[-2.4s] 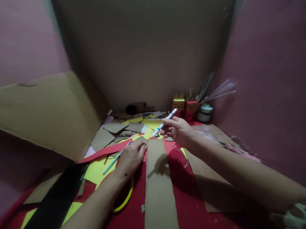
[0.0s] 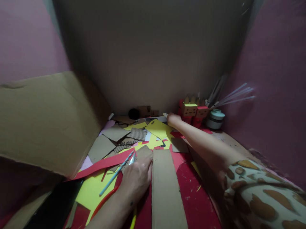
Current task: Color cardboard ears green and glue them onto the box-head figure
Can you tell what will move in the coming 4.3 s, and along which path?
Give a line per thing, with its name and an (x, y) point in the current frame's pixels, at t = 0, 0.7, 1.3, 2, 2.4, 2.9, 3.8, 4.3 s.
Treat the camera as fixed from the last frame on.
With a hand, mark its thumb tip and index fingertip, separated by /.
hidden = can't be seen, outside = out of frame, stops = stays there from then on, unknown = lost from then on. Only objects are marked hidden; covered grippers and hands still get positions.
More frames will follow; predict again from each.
white marker with dark bands: hidden (203, 154) (203, 154) (203, 154) (203, 154) (203, 154) (198, 158) (196, 147)
white marker: hidden hidden (200, 135) (201, 129) (207, 142) stops
white marker with yellow-green end: hidden hidden hidden hidden hidden (212, 135) (209, 143) (209, 143)
right hand: (165, 123)/(166, 120) (204, 137)/(205, 134) (199, 142)/(199, 138) (198, 137)/(200, 134) (202, 145)/(201, 140) (208, 140)/(207, 137) (209, 168)/(208, 163) (195, 155)/(194, 149)

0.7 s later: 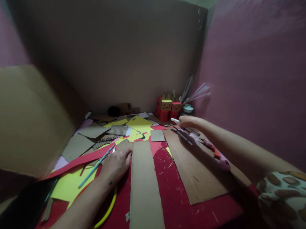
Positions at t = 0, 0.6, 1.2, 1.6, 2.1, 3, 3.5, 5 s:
long cardboard strip: (145, 183) (145, 183) (145, 183) (145, 183) (145, 183) (145, 183) (145, 183) (146, 171)
white marker with dark bands: (183, 137) (183, 137) (183, 137) (183, 137) (183, 137) (172, 145) (171, 136) (174, 142)
white marker: hidden (173, 126) (174, 121) (177, 131) stops
white marker with yellow-green end: hidden hidden hidden hidden (182, 125) (179, 131) stops
left hand: (133, 155)/(130, 151) (133, 157)/(130, 152) (132, 157)/(129, 152) (132, 157)/(129, 153) (133, 157)/(129, 152) (133, 157)/(130, 152) (133, 157)/(130, 153) (139, 149)/(139, 151)
right hand: (177, 127)/(178, 125) (173, 132)/(174, 130) (173, 129)/(175, 126) (175, 134)/(175, 131) (180, 130)/(180, 127) (179, 150)/(179, 147) (170, 142)/(169, 138) (148, 146)/(143, 149)

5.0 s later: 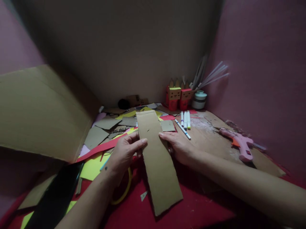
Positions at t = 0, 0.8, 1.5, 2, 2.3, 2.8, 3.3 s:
long cardboard strip: (157, 159) (157, 154) (166, 172) (162, 150) (163, 145) (161, 140) (164, 137)
scissors with red and yellow handles: (125, 181) (125, 181) (125, 181) (122, 167) (122, 169) (126, 167) (132, 163)
left hand: (147, 138)/(148, 140) (140, 131)/(146, 132) (148, 139)/(150, 141) (122, 166)/(117, 164) (122, 171)/(116, 165) unknown
right hand: (157, 135)/(152, 138) (159, 157)/(151, 154) (162, 151)/(156, 147) (170, 133)/(166, 131) (171, 132)/(169, 127) (172, 130)/(168, 130) (172, 133)/(170, 128)

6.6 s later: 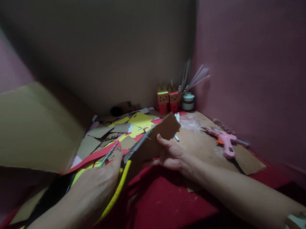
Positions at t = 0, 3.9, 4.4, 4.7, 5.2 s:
long cardboard strip: (151, 146) (153, 144) (149, 145) (141, 162) (155, 153)
scissors with red and yellow handles: hidden (136, 156) (131, 149) (131, 148) (132, 145)
right hand: (157, 135)/(152, 134) (156, 138)/(148, 139) (156, 136)/(147, 138) (156, 135)/(145, 142) (158, 136)/(147, 140)

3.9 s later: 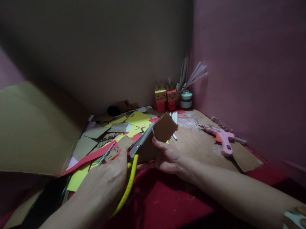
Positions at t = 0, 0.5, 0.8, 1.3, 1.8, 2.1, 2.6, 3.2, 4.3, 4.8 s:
long cardboard strip: (151, 144) (147, 145) (138, 163) (152, 153) (158, 155) (159, 153) (151, 151) (154, 154) (151, 143) (158, 124)
scissors with red and yellow handles: (133, 157) (128, 150) (128, 148) (129, 145) (132, 150) (134, 152) (121, 154) (124, 153) (119, 150) (128, 152)
left hand: (134, 170)/(133, 148) (125, 168)/(125, 141) unknown
right hand: (153, 138)/(146, 139) (153, 136)/(145, 138) (153, 135)/(142, 142) (156, 136)/(144, 140) (155, 140)/(145, 145) (157, 135)/(146, 142) (161, 140)/(144, 145) (160, 144)/(140, 145) (153, 137)/(152, 131) (156, 130)/(156, 126)

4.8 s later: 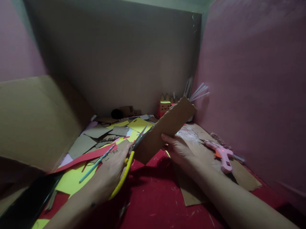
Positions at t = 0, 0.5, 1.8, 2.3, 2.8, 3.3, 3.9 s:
long cardboard strip: (164, 130) (161, 136) (157, 140) (157, 140) (156, 142) stops
left hand: (133, 160)/(133, 144) (135, 162)/(139, 149) (127, 160)/(133, 144) (128, 165)/(133, 148) unknown
right hand: (162, 136)/(161, 133) (158, 141)/(157, 138) (157, 143)/(157, 138) (155, 145)/(155, 141) (155, 145)/(155, 141) (165, 130)/(166, 130) (168, 126)/(166, 127)

